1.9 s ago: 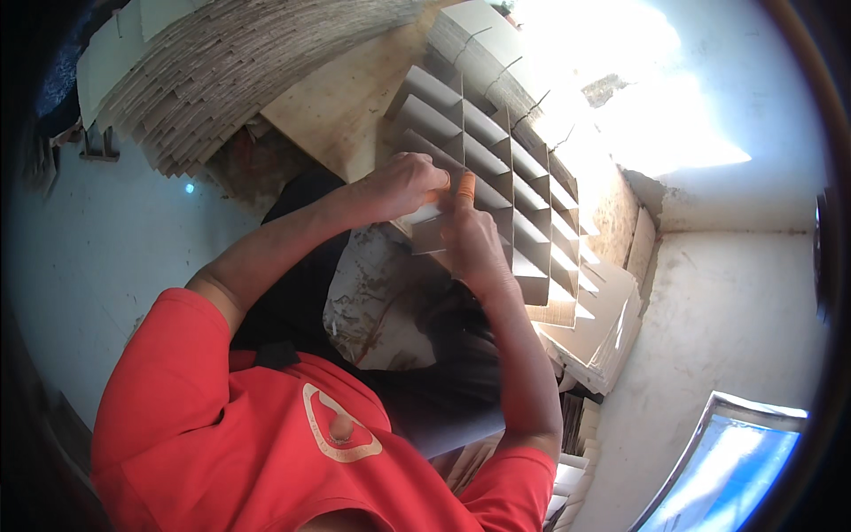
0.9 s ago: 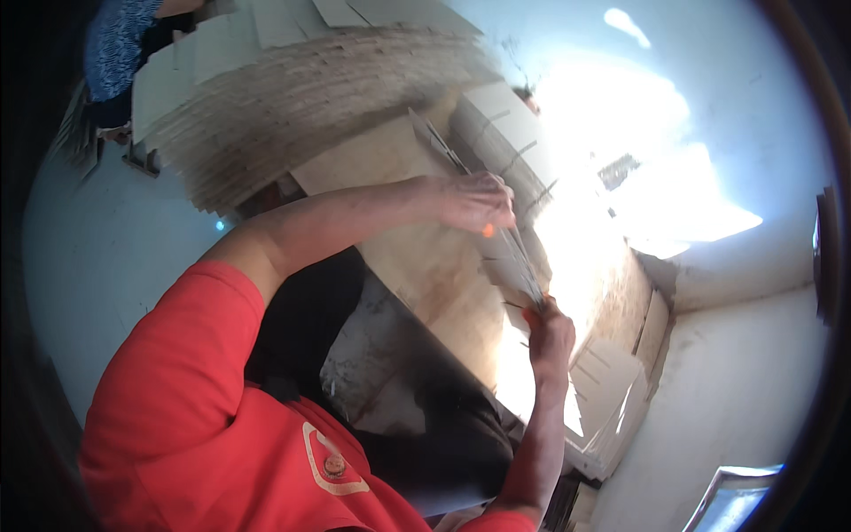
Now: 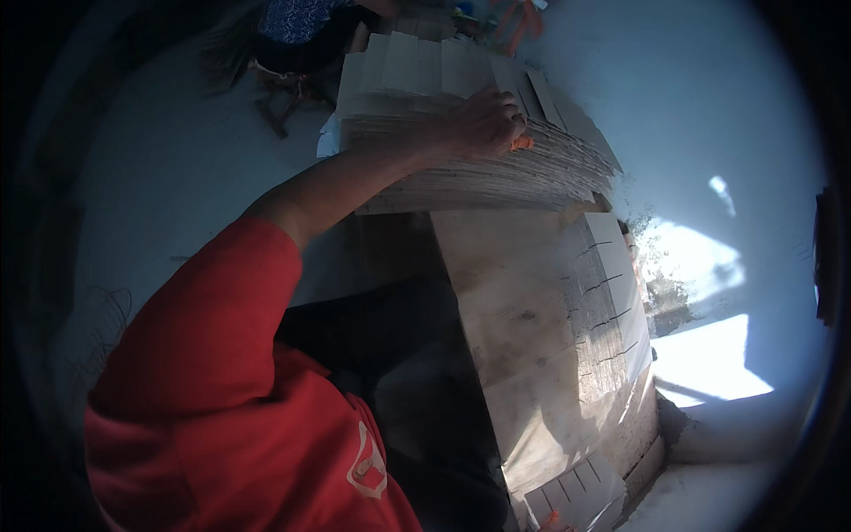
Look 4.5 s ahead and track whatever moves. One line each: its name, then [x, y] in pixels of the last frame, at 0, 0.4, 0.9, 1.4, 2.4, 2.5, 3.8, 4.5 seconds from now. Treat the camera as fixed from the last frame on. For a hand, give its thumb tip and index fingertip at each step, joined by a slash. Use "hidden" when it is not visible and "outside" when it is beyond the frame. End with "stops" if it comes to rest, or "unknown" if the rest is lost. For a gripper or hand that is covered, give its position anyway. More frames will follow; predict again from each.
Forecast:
cardboard divider grid: [485, 82] [540, 110] hidden hidden hidden hidden hidden hidden
short slotted cardboard sheet: [574, 495] [574, 495] [581, 498] [623, 466] [644, 432] [644, 432] [639, 416] [641, 418]
long slotted cardboard strip: [618, 293] [618, 293] [618, 293] [618, 287] [593, 323] [593, 326] [564, 369] [566, 354]
long slotted cardboard strip: hidden hidden hidden hidden [627, 300] [627, 300] [614, 295] [588, 332]
left hand: [516, 147]/[512, 129] [552, 283]/[562, 270] [612, 340]/[630, 325] [612, 326]/[614, 321] [586, 370]/[591, 371] [583, 373]/[590, 373] [612, 346]/[613, 344] [569, 401]/[578, 401]
right hand: [567, 518]/[581, 527] outside outside [591, 507]/[595, 506] [594, 443]/[591, 443] [593, 442]/[591, 442] [586, 418]/[586, 421] [607, 433]/[606, 434]

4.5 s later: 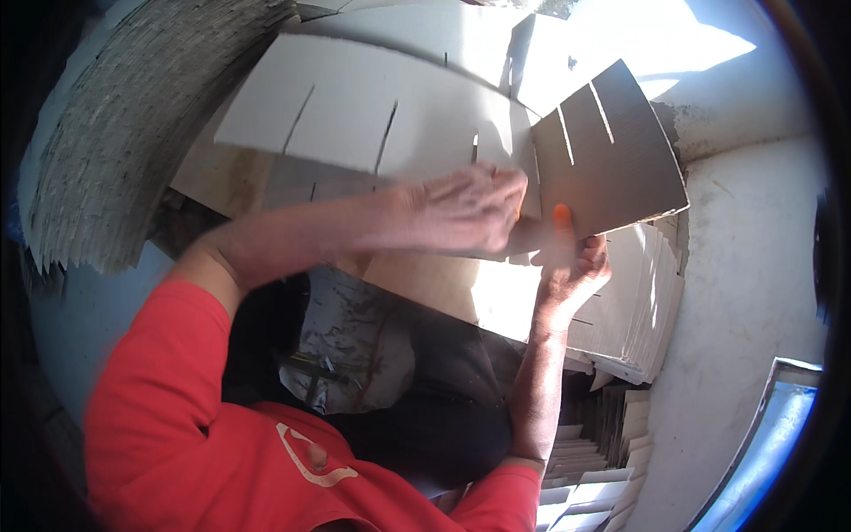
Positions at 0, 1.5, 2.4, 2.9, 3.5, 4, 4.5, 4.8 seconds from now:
short slotted cardboard sheet: [601, 157] [584, 169] [599, 213] [605, 205] [592, 179] [586, 145] [531, 188] [541, 222]
long slotted cardboard strip: [346, 189] [399, 229] hidden hidden hidden [406, 292] [392, 249] [446, 267]
long slotted cardboard strip: [386, 113] [360, 149] hidden hidden hidden hidden [456, 187] [469, 230]
long slotted cardboard strip: [419, 29] [409, 92] [474, 225] [480, 201] [441, 193] [452, 173] [462, 155] [476, 194]
long slotted cardboard strip: hidden [437, 19] [388, 18] [432, 34] [435, 63] [355, 125] [351, 110] [386, 122]
left hand: [473, 205]/[485, 196] [490, 172]/[498, 159] [432, 47]/[436, 35] [482, 55]/[514, 48] [510, 99]/[522, 87] [506, 165]/[511, 159] [425, 174]/[447, 107] [424, 271]/[458, 165]
right hand: [563, 214]/[565, 213] [548, 227]/[550, 220] [548, 222]/[561, 219] [556, 230]/[575, 226] [550, 234]/[573, 221] [571, 210]/[615, 151] [546, 159]/[561, 132] [602, 306]/[654, 311]

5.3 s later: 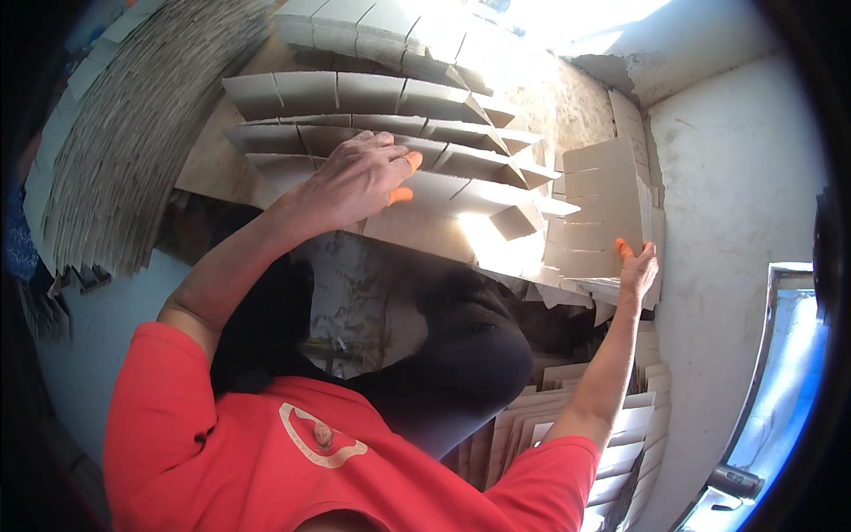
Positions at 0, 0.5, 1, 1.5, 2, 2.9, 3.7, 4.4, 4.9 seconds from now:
long slotted cardboard strip: [419, 194] [417, 200] [408, 206] [395, 209] [371, 199] [357, 192] [359, 187] [361, 191] [367, 219]
long slotted cardboard strip: [419, 153] [405, 151] [397, 151] [352, 141] [394, 165] [379, 159] [365, 152] [369, 154] [418, 171]
long slotted cardboard strip: [399, 128] [390, 123] [375, 125] [349, 119] [313, 132] [292, 122] [299, 115] [345, 116] [329, 134]
long slotted cardboard strip: [372, 94] [368, 93] [366, 95] [338, 92] [342, 92] [305, 86] [306, 82] [310, 83] [352, 99]
short slotted cardboard sheet: [601, 206] [630, 191] [653, 148] [505, 117] [509, 115] [479, 112] [442, 123] [439, 134] [460, 146]
left hand: [405, 189]/[415, 162] [397, 186]/[401, 178] [398, 191]/[398, 184] [403, 198]/[402, 189] [377, 151]/[365, 150] [389, 116]/[375, 104] [371, 107]/[359, 106] [370, 108]/[361, 105] [402, 180]/[391, 165]
right hand: [619, 241]/[638, 247] [655, 215]/[656, 243] [683, 208]/[689, 201] [583, 182]/[603, 140] [577, 175]/[608, 132] [552, 163]/[575, 114] [481, 186]/[492, 113] [486, 200]/[463, 133] [495, 194]/[491, 146]

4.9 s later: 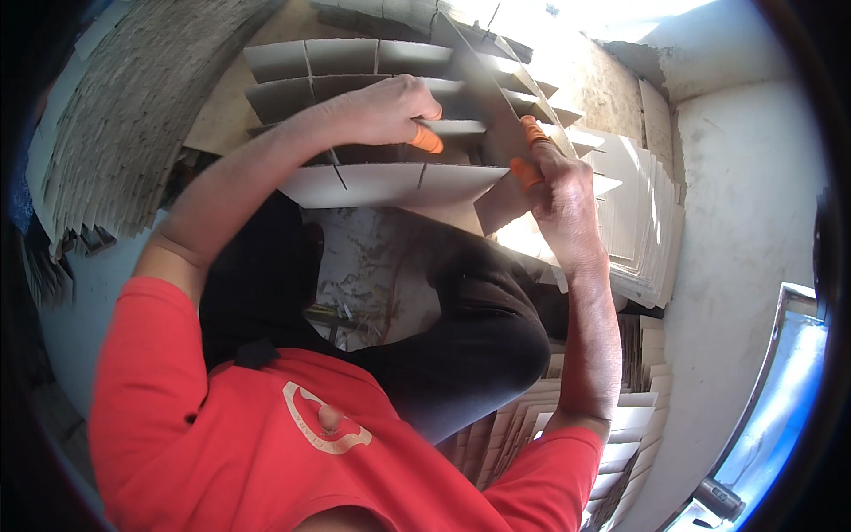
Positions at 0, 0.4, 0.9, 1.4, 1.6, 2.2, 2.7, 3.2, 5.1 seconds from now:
short slotted cardboard sheet: [552, 117] [550, 119] [558, 130] [561, 132] [562, 133] [548, 148] [551, 144] [538, 127] [532, 120]
long slotted cardboard strip: [386, 184] [380, 203] [392, 245] [394, 253] [394, 227] [392, 169] [399, 168] [395, 171] [377, 168]
long slotted cardboard strip: [445, 137] [423, 142] [389, 155] [388, 151] [397, 124] [400, 114] [328, 91] [421, 135] [374, 98]
long slotted cardboard strip: [352, 92] [387, 107] [396, 116] [397, 114] [405, 94] [403, 82] [347, 65] [353, 67] [372, 68]
long slotted cardboard strip: [379, 57] [388, 67] [403, 73] [405, 74] [408, 65] [411, 56] [379, 44] [358, 37] [371, 39]
short slotted cardboard sheet: [495, 113] [494, 122] [504, 131] [504, 135] [502, 129] [487, 133] [498, 164] [496, 144] [485, 114]
short slotted cardboard sheet: hidden hidden hidden hidden [611, 189] [611, 189] [631, 192] [668, 125] [413, 103]
left hand: [427, 145]/[416, 128] [422, 195]/[427, 173] [470, 179]/[483, 178] [468, 184]/[469, 176] [451, 184]/[447, 180] [294, 59]/[299, 40] [493, 138]/[531, 66] [503, 108]/[504, 65] [389, 145]/[392, 134]
right hand: [525, 169]/[526, 118] [529, 188]/[525, 137] [517, 185]/[531, 147] [524, 188]/[529, 154] [516, 194]/[514, 152] [615, 217]/[663, 223] [643, 233]/[660, 242] [710, 214]/[728, 195] [440, 185]/[447, 115]

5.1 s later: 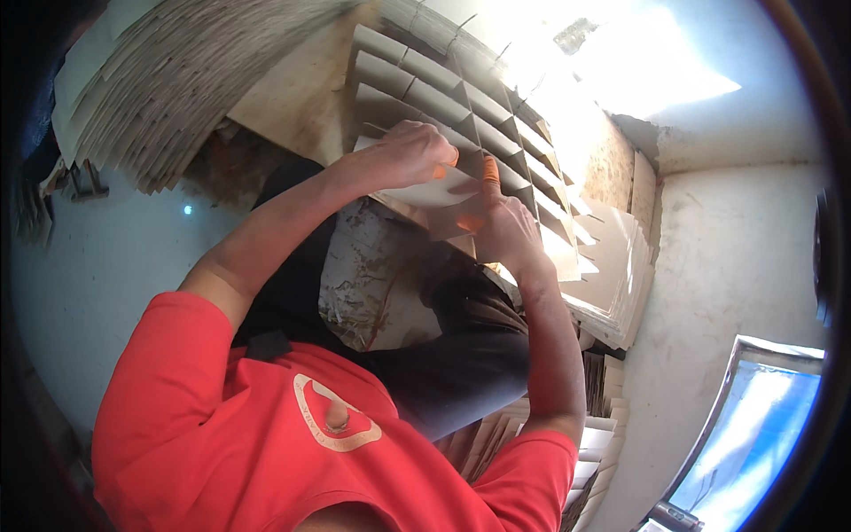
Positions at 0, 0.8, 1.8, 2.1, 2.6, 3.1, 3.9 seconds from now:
short slotted cardboard sheet: [558, 180] [567, 218] hidden hidden hidden hidden hidden
long slotted cardboard strip: [419, 190] [436, 190] [421, 179] [402, 178] [397, 180] [393, 180] [386, 179]
long slotted cardboard strip: [432, 129] [449, 158] [426, 134] [402, 119] [388, 113] stops
long slotted cardboard strip: [439, 102] [460, 127] [424, 100] [391, 82] [382, 80] stops
long slotted cardboard strip: [445, 77] [470, 101] [423, 70] [387, 50] [377, 46] stops
short slotted cardboard sheet: [521, 166] [521, 190] hidden hidden hidden hidden hidden
short slotted cardboard sheet: [476, 146] [468, 162] [474, 156] hidden hidden hidden hidden
short slotted cardboard sheet: [605, 259] [602, 253] [592, 123] [479, 88] [463, 93] [448, 94] [417, 96]
left hand: [437, 173]/[441, 164] [420, 170]/[437, 140] [376, 151]/[387, 133] [386, 149]/[389, 140] [386, 148]/[392, 140] [384, 149]/[393, 141] [393, 150]/[399, 140]
right hand: [473, 216]/[490, 159] [604, 289]/[622, 296] [626, 203]/[666, 176] [531, 166]/[575, 113] [517, 154]/[550, 107] [503, 154]/[532, 105] [470, 164]/[471, 105]

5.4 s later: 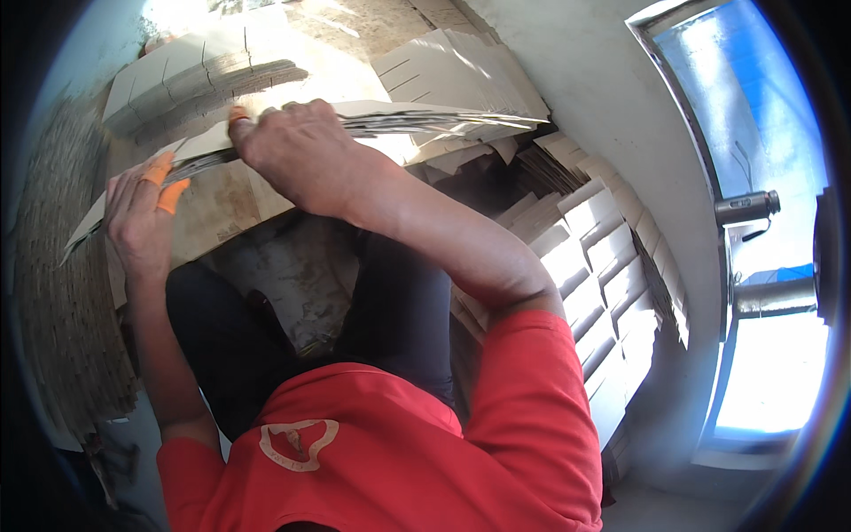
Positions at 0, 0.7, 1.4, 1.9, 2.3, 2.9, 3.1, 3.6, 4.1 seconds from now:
cardboard divider grid: [319, 126] [616, 291] [588, 296] [585, 233] stops
short slotted cardboard sheet: [432, 73] [432, 73] [432, 73] [432, 73] [445, 39] [317, 27] [301, 16] [306, 14] [306, 7]
long slotted cardboard strip: [199, 56] [199, 56] [199, 56] [199, 56] [199, 56] [187, 66] [185, 72] [184, 120] [204, 135]
left hand: [177, 184]/[165, 151] [303, 204]/[308, 168] [373, 249]/[378, 211] [265, 175]/[254, 147] [219, 67]/[207, 42] [214, 68]/[214, 63] [232, 69]/[241, 47] [235, 98]/[241, 76] [275, 119]/[279, 100]
right hand: [268, 147]/[248, 115] [635, 322]/[644, 306] [611, 203]/[611, 194] [453, 112]/[484, 86] [501, 77]/[509, 81] [387, 75]/[391, 89] [361, 74]/[361, 83] [347, 77]/[346, 80] [329, 72]/[326, 75]

